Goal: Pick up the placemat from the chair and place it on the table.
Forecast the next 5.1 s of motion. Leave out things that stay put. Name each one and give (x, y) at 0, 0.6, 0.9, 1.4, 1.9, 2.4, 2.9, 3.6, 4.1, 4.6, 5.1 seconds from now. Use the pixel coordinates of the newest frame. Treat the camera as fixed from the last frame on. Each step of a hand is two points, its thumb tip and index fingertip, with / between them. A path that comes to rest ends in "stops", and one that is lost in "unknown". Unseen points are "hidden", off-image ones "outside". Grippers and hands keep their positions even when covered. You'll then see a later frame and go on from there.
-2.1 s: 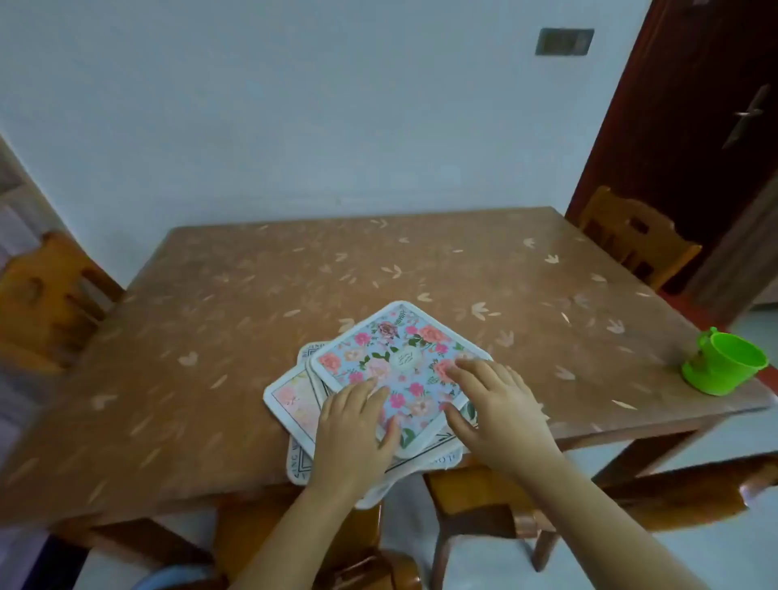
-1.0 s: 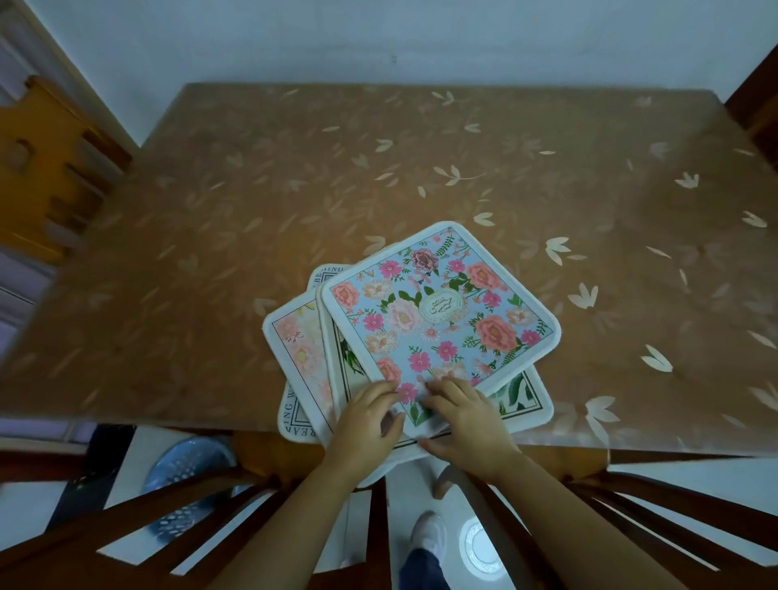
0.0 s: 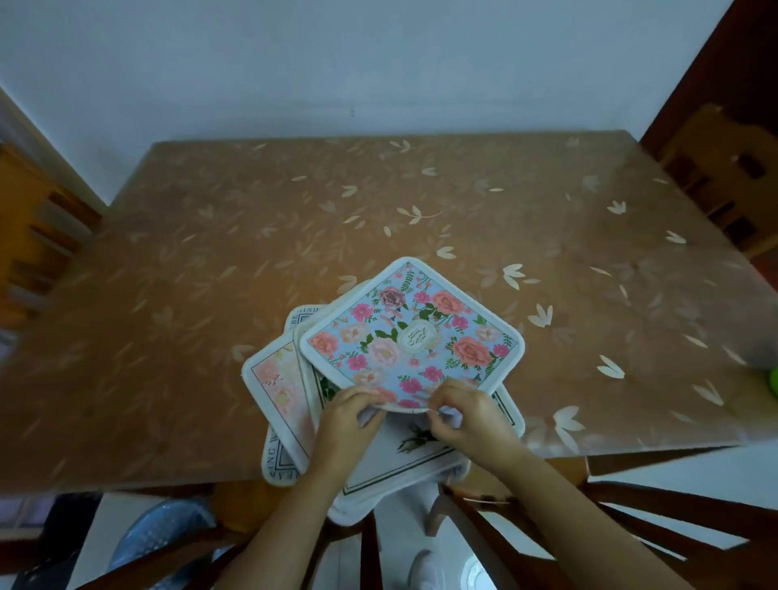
blue floral placemat: (416, 337) (416, 339) (461, 359) (461, 424) (623, 467) outside outside outside outside outside outside
left hand: (380, 413)/(386, 401) (462, 371)/(462, 370) (446, 363)/(450, 363) (451, 389)/(437, 416) outside unknown
right hand: (432, 411)/(432, 413) (494, 376)/(486, 371) (514, 367)/(507, 366) (551, 398)/(546, 389) outside unknown

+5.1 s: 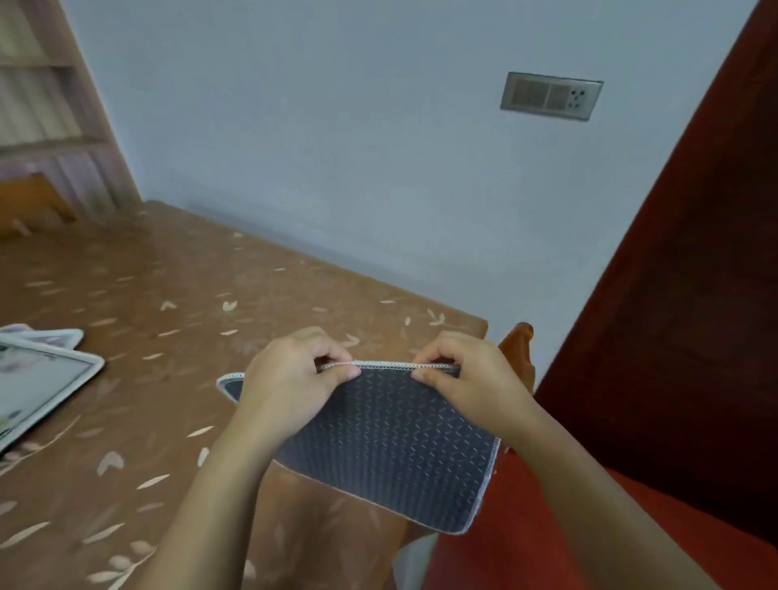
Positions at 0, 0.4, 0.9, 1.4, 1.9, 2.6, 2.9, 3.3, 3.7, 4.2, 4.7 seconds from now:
blue floral placemat: (379, 435) (343, 379) (341, 319) (273, 275) (303, 372) (319, 384) (326, 381) (330, 374) (343, 367) (355, 362) (368, 359)
left hand: (358, 368)/(355, 373) (314, 328)/(307, 330) (294, 304)/(298, 305) (256, 289)/(255, 285) (333, 428)/(331, 428) (359, 453)/(352, 447) (365, 457)/(353, 446) (363, 438)/(362, 428) (387, 408)/(387, 402) (387, 402)/(386, 398) (398, 394)/(399, 388)
right hand: (410, 370)/(410, 369) (361, 320)/(360, 318) (347, 277)/(348, 277) (300, 260)/(299, 259) (365, 390)/(366, 389) (385, 404)/(384, 401) (391, 389)/(389, 387) (391, 399)/(385, 398) (387, 405)/(385, 402) (412, 381)/(411, 371) (427, 364)/(427, 359)

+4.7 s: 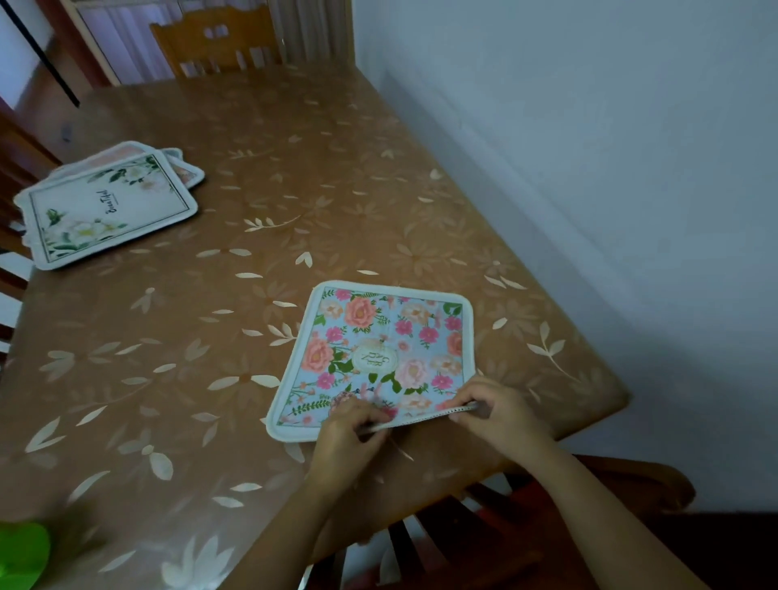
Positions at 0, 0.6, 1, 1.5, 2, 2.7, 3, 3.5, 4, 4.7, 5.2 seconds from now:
blue floral placemat: (374, 358) (313, 369) (279, 390) (314, 385) (326, 384) (360, 381) (374, 380) (373, 358) (338, 320) (274, 309) (285, 263)
left hand: (385, 426)/(389, 421) (317, 438)/(313, 437) (304, 448)/(298, 450) (327, 454)/(320, 445) (332, 441)/(335, 438) (363, 429)/(367, 429) (403, 423)/(405, 422) (347, 389)/(342, 387) (324, 259)/(314, 255) (216, 222)/(220, 221) (271, 297)/(275, 287)
right hand: (450, 415)/(450, 412) (393, 411)/(394, 409) (330, 439)/(327, 432) (389, 406)/(380, 400) (354, 432)/(350, 429) (423, 415)/(418, 407) (424, 419)/(420, 416) (431, 371)/(426, 364) (384, 247)/(387, 246) (326, 203)/(323, 195) (357, 271)/(352, 262)

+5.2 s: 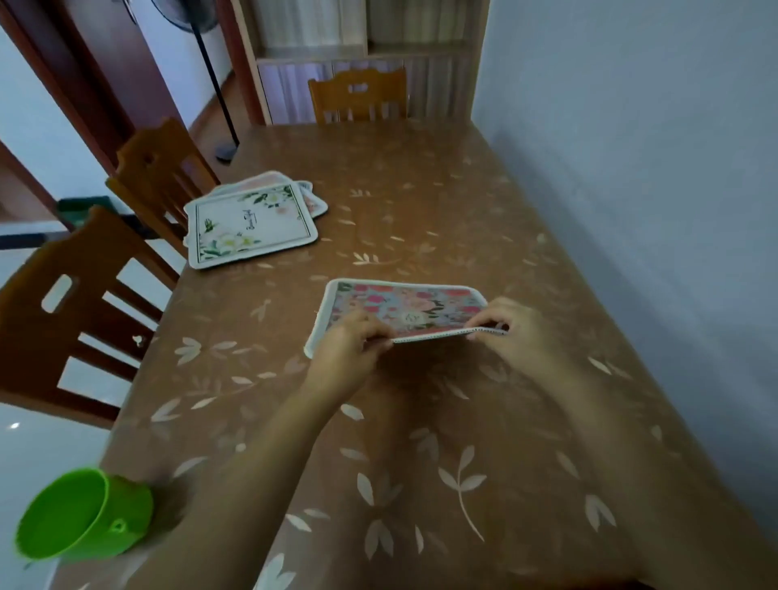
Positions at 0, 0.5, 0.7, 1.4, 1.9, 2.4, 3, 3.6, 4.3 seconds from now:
blue floral placemat: (404, 314) (418, 390) (429, 397) (440, 413) (440, 432) (441, 430) (440, 430) (441, 433) (442, 440)
left hand: (385, 343)/(390, 335) (401, 477)/(406, 469) (405, 493)/(409, 480) (388, 511)/(390, 499) (393, 539)/(391, 534) (397, 549)/(384, 497) (402, 547)/(395, 505) (391, 559)/(387, 549) (394, 569)/(387, 561)
right hand: (469, 336)/(465, 326) (481, 467)/(480, 460) (487, 483)/(483, 478) (509, 510)/(505, 504) (522, 528)/(512, 526) (520, 533)/(519, 478) (519, 534)/(522, 504) (523, 535)/(526, 531) (525, 541)/(526, 538)

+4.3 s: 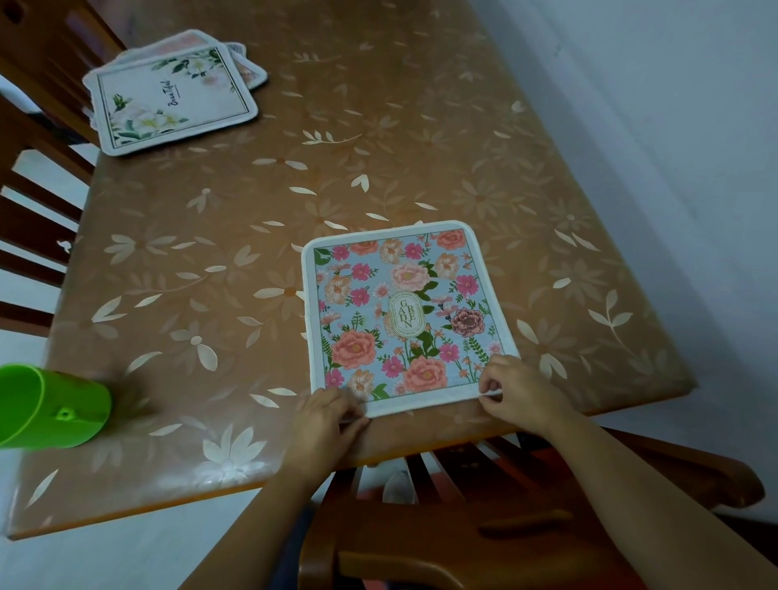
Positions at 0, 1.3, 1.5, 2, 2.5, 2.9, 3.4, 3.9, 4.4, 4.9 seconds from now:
left hand: (361, 428)/(354, 421) (384, 317)/(375, 282) (375, 283)/(364, 253) (367, 297)/(352, 263) (386, 370)/(370, 329) (330, 416)/(321, 372) outside outside outside outside
right hand: (483, 394)/(484, 391) (397, 315)/(397, 274) (393, 280)/(392, 243) (429, 295)/(433, 263) (419, 359)/(424, 321) (359, 366)/(365, 327) (32, 524)/(46, 461) outside outside outside

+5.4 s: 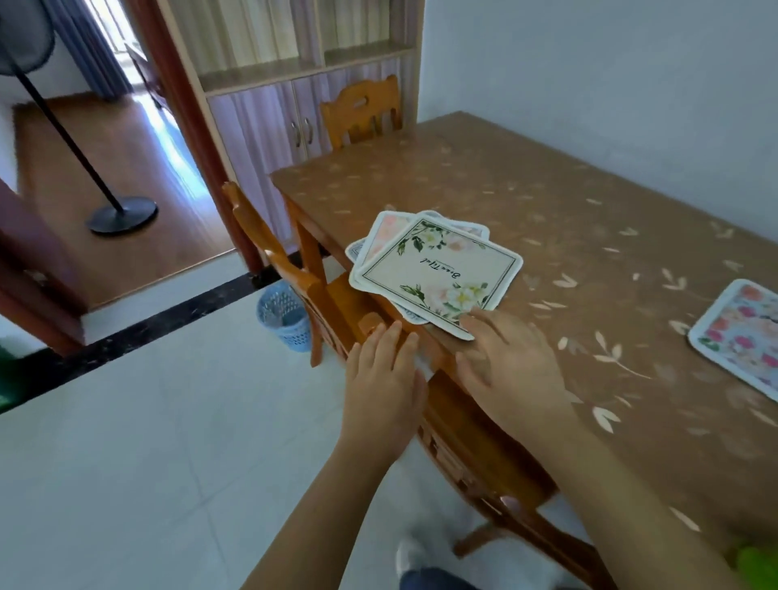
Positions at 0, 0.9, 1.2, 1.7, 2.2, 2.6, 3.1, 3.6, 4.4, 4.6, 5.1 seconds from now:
white 'Beautiful' placemat: (440, 270) (440, 270) (440, 270) (440, 270) (441, 269) (457, 256) (541, 274) (624, 293) (600, 357) (590, 363) (588, 364)
left hand: (420, 366)/(414, 329) (410, 283)/(415, 267) (413, 286)/(420, 274) (410, 308)/(419, 292) (416, 276)/(418, 279) (446, 244)/(451, 246) (535, 231)/(539, 234) (675, 229)/(681, 232) (557, 377)/(559, 376) (541, 388)/(544, 387) (521, 384)/(522, 376)
right hand: (463, 354)/(464, 320) (439, 293)/(447, 276) (420, 308)/(430, 293) (414, 316)/(427, 298) (429, 284)/(433, 284) (465, 260)/(465, 259) (569, 255)/(574, 259) (730, 262)/(734, 266) (590, 407)/(592, 409) (579, 423)/(581, 423) (573, 425)/(579, 423)

